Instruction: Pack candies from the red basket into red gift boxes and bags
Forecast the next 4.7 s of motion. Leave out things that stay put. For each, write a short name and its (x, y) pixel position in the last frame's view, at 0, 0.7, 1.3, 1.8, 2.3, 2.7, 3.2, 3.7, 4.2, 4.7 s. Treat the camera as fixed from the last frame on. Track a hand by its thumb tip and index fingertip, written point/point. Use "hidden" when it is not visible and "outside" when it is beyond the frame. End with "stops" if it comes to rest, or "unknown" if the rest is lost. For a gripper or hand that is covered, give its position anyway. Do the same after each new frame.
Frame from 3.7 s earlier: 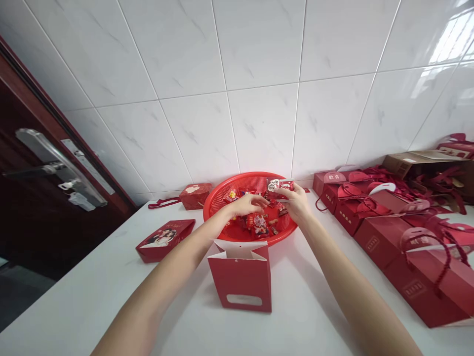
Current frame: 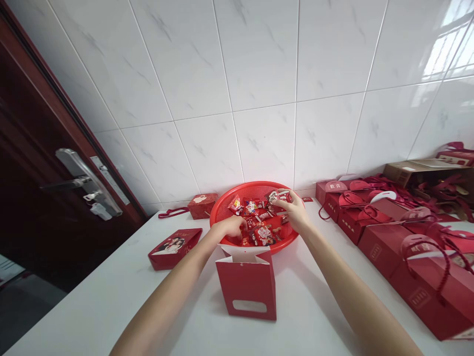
handful of red candy packets with white label: (279, 198) (269, 201) (262, 203) (272, 205) (263, 225) (257, 230) (253, 241) (247, 244) (258, 228) (245, 238)
left hand: (240, 240)/(245, 235) (251, 209)/(246, 203) (241, 208)/(240, 210) (227, 247)/(231, 249) (238, 262)/(251, 240) (238, 264)/(250, 241) (239, 265)/(246, 249) (237, 271)/(249, 250) (239, 262)/(250, 241) (239, 260)/(250, 240)
right hand: (272, 200)/(277, 193) (264, 201)/(265, 199) (255, 203)/(256, 198) (266, 213)/(267, 204) (254, 238)/(258, 229) (247, 241)/(252, 230) (249, 250)/(241, 243) (244, 255)/(239, 247) (250, 236)/(255, 225) (238, 232)/(247, 235)

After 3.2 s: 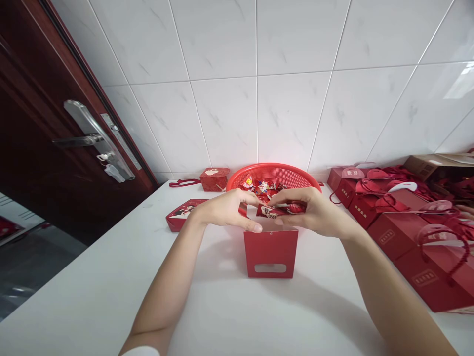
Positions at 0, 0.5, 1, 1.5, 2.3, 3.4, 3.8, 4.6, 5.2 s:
red gift bag with window: (271, 247) (269, 250) (270, 247) (270, 247) (269, 251) (271, 256) (273, 252) (271, 259) (269, 250)
handful of red candy packets with white label: (280, 210) (271, 213) (287, 198) (273, 206) (273, 210) hidden hidden hidden hidden
left hand: (263, 231)/(267, 218) (260, 236)/(270, 219) (261, 228)/(270, 211) (261, 227)/(269, 211) (260, 233)/(268, 210) (261, 234)/(272, 212) (263, 233)/(272, 209) (264, 236)/(273, 211) (263, 213)/(268, 208)
right hand: (275, 218)/(267, 211) (268, 222)/(262, 215) (279, 204)/(283, 195) (268, 199)/(273, 204) (264, 224)/(277, 237) (259, 249)/(279, 253) (249, 258)/(269, 241) (248, 292)/(264, 260) (275, 223)/(262, 210)

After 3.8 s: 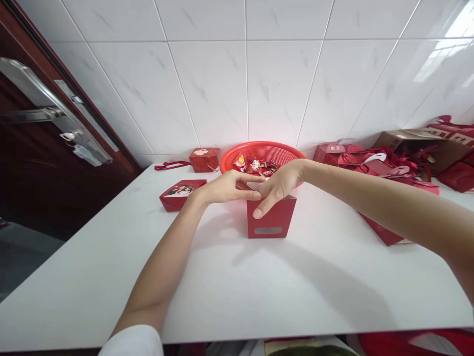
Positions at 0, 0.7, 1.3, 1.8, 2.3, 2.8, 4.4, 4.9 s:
red gift bag with window: (270, 215) (270, 216) (268, 210) (277, 205) (283, 216) (322, 211) (431, 210) (431, 210)
red gift bag with wedding couple picture: (180, 195) (180, 195) (180, 195) (180, 195) (180, 195) (180, 195) hidden (185, 184)
left hand: (262, 199)/(267, 180) (262, 201)/(268, 181) (261, 181)/(263, 179) (268, 188)/(267, 165) (271, 191)/(272, 190) (274, 186)/(276, 179) unknown
right hand: (252, 218)/(267, 206) (253, 243)/(263, 223) (271, 191)/(259, 181) (287, 186)/(290, 168) (295, 187)/(301, 189) (354, 190)/(351, 191) (367, 194)/(368, 196) (320, 191)/(317, 191)

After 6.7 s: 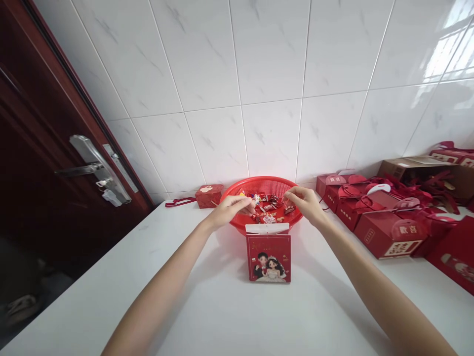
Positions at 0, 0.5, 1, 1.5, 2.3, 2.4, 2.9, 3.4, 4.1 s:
handful of red and white wrapped candies: hidden hidden (280, 195) (293, 186) (286, 187) (285, 188) (275, 196) (277, 189) (273, 189)
left hand: (254, 199)/(255, 210) (253, 221)/(262, 213) (274, 184)/(268, 191) (280, 216)/(279, 205) (267, 195)/(261, 191) (269, 192)/(263, 188) (269, 184)/(266, 191) (268, 186)/(266, 190) (266, 184)/(265, 186)
right hand: (283, 193)/(285, 200) (279, 194)/(280, 198) (276, 191)/(278, 196) (288, 183)/(293, 189) (285, 184)/(287, 189) (283, 184)/(286, 189) (273, 193)/(276, 197) (280, 186)/(283, 191) (276, 195)/(280, 196)

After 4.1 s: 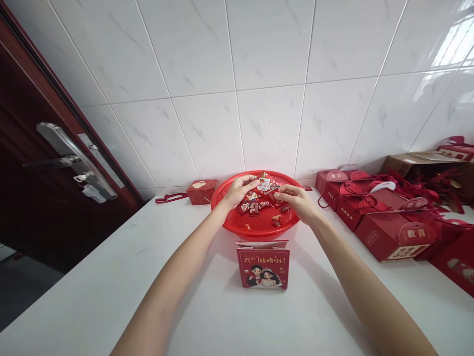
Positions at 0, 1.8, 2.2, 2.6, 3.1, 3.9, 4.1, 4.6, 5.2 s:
handful of red and white wrapped candies: (270, 187) (281, 181) (280, 182) (279, 183) (272, 189) (271, 187) (270, 187) (271, 186) (274, 186)
left hand: (262, 182)/(261, 183) (270, 180)/(270, 180) (279, 217)/(280, 210) (271, 185)/(272, 189) (254, 189)/(252, 184) (247, 229)/(252, 221) (249, 230)/(248, 228) (248, 212)/(247, 215) (262, 227)/(267, 224)
right hand: (273, 194)/(277, 195) (283, 180)/(285, 185) (283, 182)/(286, 187) (283, 181)/(283, 188) (273, 193)/(276, 197) (273, 190)/(277, 195) stops

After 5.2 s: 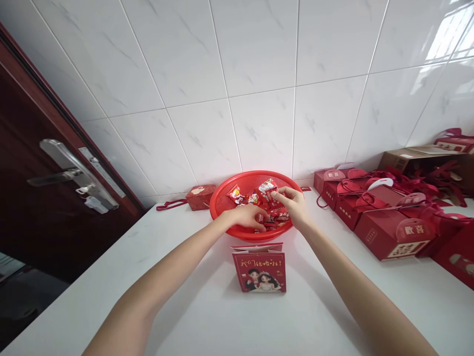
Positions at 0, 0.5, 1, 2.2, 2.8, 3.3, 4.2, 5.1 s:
handful of red and white wrapped candies: (269, 189) (266, 191) (269, 187) (260, 195) stops
left hand: (261, 230)/(266, 227) (250, 231)/(262, 221) (260, 218)/(264, 207) (267, 207)/(265, 194) (263, 210)/(264, 191) (258, 201)/(257, 192) (259, 205)/(260, 200) (262, 203)/(264, 194)
right hand: (270, 192)/(275, 198) (268, 193)/(274, 199) (270, 190)/(275, 198) (265, 191)/(269, 198) (263, 195)/(268, 199) (265, 195)/(269, 198) (268, 191)/(272, 195) (265, 193)/(266, 193)

